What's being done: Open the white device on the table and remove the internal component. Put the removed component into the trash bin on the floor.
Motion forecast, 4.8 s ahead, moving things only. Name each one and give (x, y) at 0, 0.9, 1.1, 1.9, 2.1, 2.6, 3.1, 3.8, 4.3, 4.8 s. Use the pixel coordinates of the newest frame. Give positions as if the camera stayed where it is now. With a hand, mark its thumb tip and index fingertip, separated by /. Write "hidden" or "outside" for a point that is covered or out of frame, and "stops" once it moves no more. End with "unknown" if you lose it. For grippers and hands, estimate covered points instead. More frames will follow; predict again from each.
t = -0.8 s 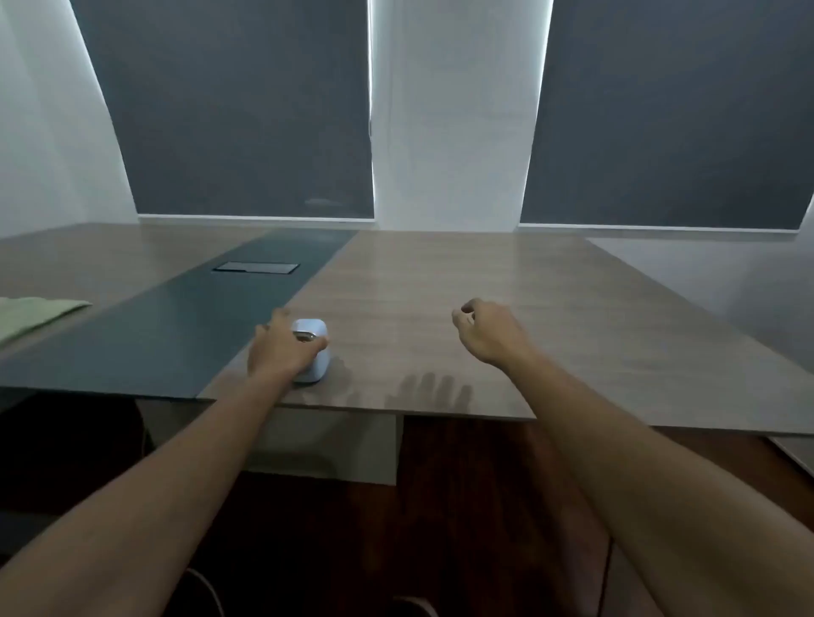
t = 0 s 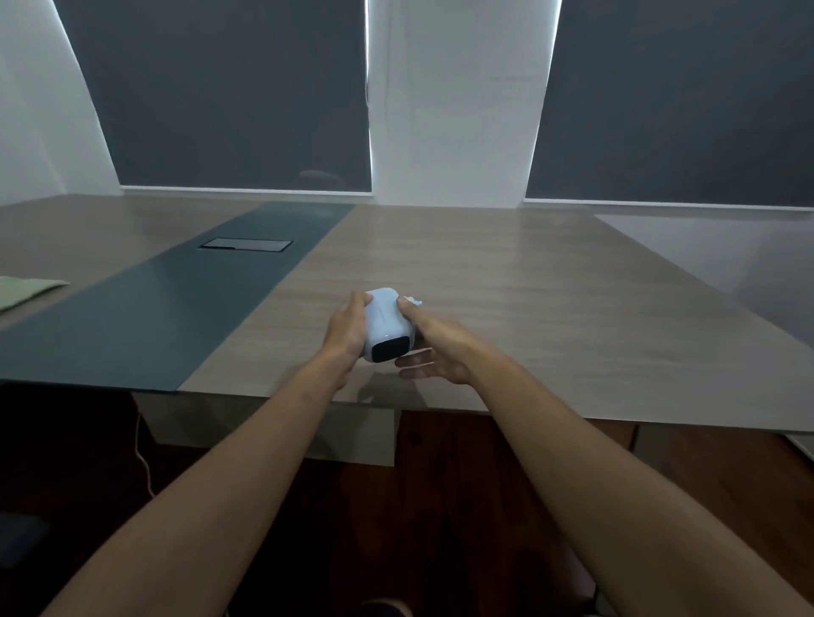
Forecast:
white pencil sharpener body: (387, 324) (348, 340) (349, 339) hidden hidden hidden hidden hidden hidden hidden
translucent blue shavings drawer: hidden (448, 333) (461, 332) outside outside outside outside outside outside outside
left hand: (365, 295)/(376, 306) (366, 333)/(330, 312) (377, 338)/(326, 319) outside/(777, 496) outside/(808, 595) outside outside outside outside outside
right hand: (397, 303)/(392, 335) (457, 320)/(471, 325) (470, 320)/(486, 323) outside outside outside outside outside outside outside

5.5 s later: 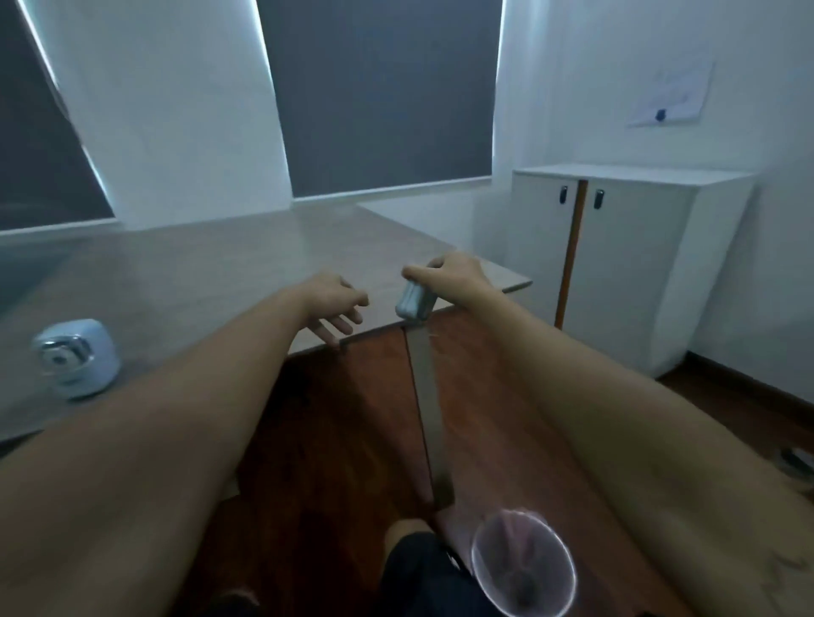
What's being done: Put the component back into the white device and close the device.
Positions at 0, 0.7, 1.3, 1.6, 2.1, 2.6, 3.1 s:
white pencil sharpener body: (79, 357) (79, 357) (66, 350) (90, 349) (120, 328) (118, 323) (8, 354)
translucent blue shavings drawer: (416, 298) (192, 304) (169, 320) (162, 311) (176, 317) hidden hidden
left hand: (366, 299)/(362, 308) (89, 308)/(30, 285) (72, 346)/(34, 330) (49, 333)/(57, 332) (84, 313)/(95, 309) (80, 309)/(90, 301) (4, 348)/outside
right hand: (403, 270)/(423, 290) (175, 273)/(208, 285) (160, 291)/(192, 300) (167, 279)/(196, 297) (173, 289)/(197, 312) (168, 282)/(157, 317) (120, 318)/(113, 337)

